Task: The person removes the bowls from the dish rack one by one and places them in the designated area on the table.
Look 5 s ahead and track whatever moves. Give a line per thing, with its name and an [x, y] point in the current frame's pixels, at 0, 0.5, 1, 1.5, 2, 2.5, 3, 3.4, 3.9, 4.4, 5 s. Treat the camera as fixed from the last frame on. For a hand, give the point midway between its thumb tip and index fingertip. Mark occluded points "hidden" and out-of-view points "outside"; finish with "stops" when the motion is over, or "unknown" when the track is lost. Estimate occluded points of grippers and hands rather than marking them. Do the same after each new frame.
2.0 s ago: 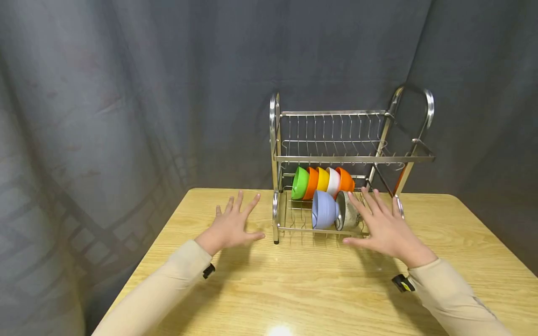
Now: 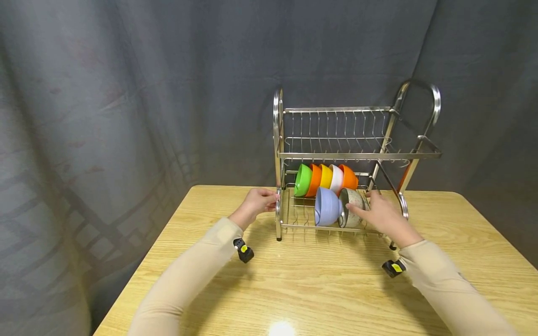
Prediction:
gray ceramic bowl with blue rim: [351, 208] [352, 208] [357, 207] [354, 201] [323, 232] [321, 234] [321, 233] [320, 234] [314, 229] [310, 225] [237, 176]
left hand: [282, 199] [282, 199] [282, 198] [282, 199] [282, 199] [276, 187] [306, 220] [306, 225] [300, 222] [294, 216] [227, 172]
right hand: [362, 199] [360, 202] [366, 196] [377, 197] [344, 224] stops

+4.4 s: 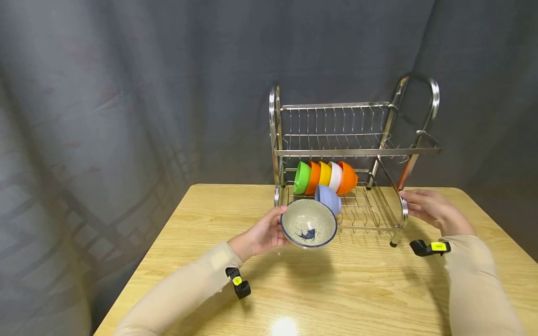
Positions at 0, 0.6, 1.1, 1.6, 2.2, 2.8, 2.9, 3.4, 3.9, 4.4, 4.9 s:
gray ceramic bowl with blue rim: [308, 224] [233, 175] [259, 185] [264, 192] stops
left hand: [293, 215] [225, 172] [246, 188] [257, 192] [251, 197] [243, 191] [248, 185] [280, 194] stops

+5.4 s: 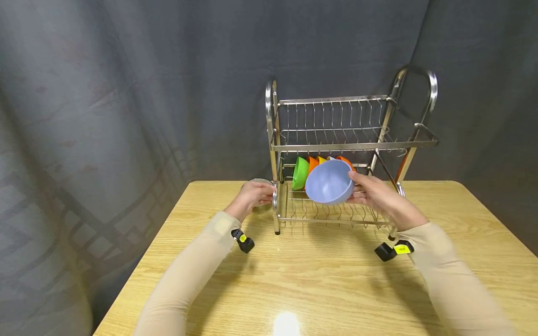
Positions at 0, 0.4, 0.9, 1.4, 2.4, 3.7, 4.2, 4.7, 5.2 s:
light blue bowl: [330, 182] [320, 214] [321, 220] [323, 218] [321, 217] [239, 177] [251, 182] [254, 184] [257, 186]
left hand: [279, 191] [279, 191] [278, 183] [303, 213] [303, 218] [226, 179] [243, 180] [249, 183] [243, 186]
right hand: [351, 178] [341, 204] [343, 211] [342, 209] unknown

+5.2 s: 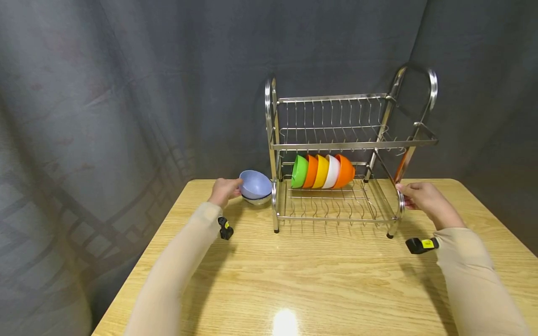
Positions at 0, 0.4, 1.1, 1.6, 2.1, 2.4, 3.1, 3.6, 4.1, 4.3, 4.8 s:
orange bowl: [346, 171] [346, 171] [346, 171] [346, 171] [346, 171] [345, 172] [354, 167] [350, 182] [318, 215] [315, 219] [317, 221]
left hand: [242, 184] [243, 190] [277, 192] [277, 192] [277, 192] [278, 192] [277, 192] [277, 192] [278, 192] [277, 192] [289, 195]
right hand: [404, 191] [404, 191] [404, 190] [405, 190] [353, 166] [350, 165] [361, 164] [363, 175] [337, 207] [333, 212] [335, 213]

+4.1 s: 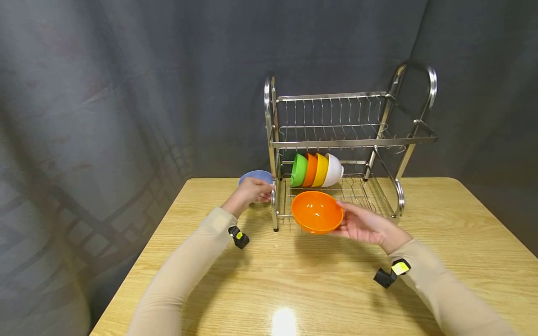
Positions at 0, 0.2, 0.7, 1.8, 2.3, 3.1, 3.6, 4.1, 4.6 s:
orange bowl: [317, 213] [314, 218] [316, 219] [318, 216] [312, 214] [266, 183] [211, 169] [223, 184] [225, 186]
left hand: [277, 190] [277, 190] [288, 193] [302, 213] [296, 211] [255, 177] [206, 176] [215, 185] [219, 185]
right hand: [337, 205] [332, 210] [335, 211] [358, 191] unknown

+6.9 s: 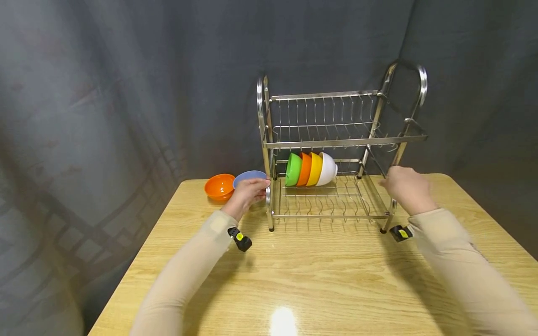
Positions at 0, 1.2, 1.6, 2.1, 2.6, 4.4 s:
white bowl: [328, 169] [328, 169] [342, 163] [327, 185] [318, 221] [314, 213]
left hand: [272, 184] [272, 184] [272, 184] [272, 184] [272, 184] [297, 213]
right hand: [385, 186] [335, 165] [351, 162] [349, 180] [337, 211] [403, 173]

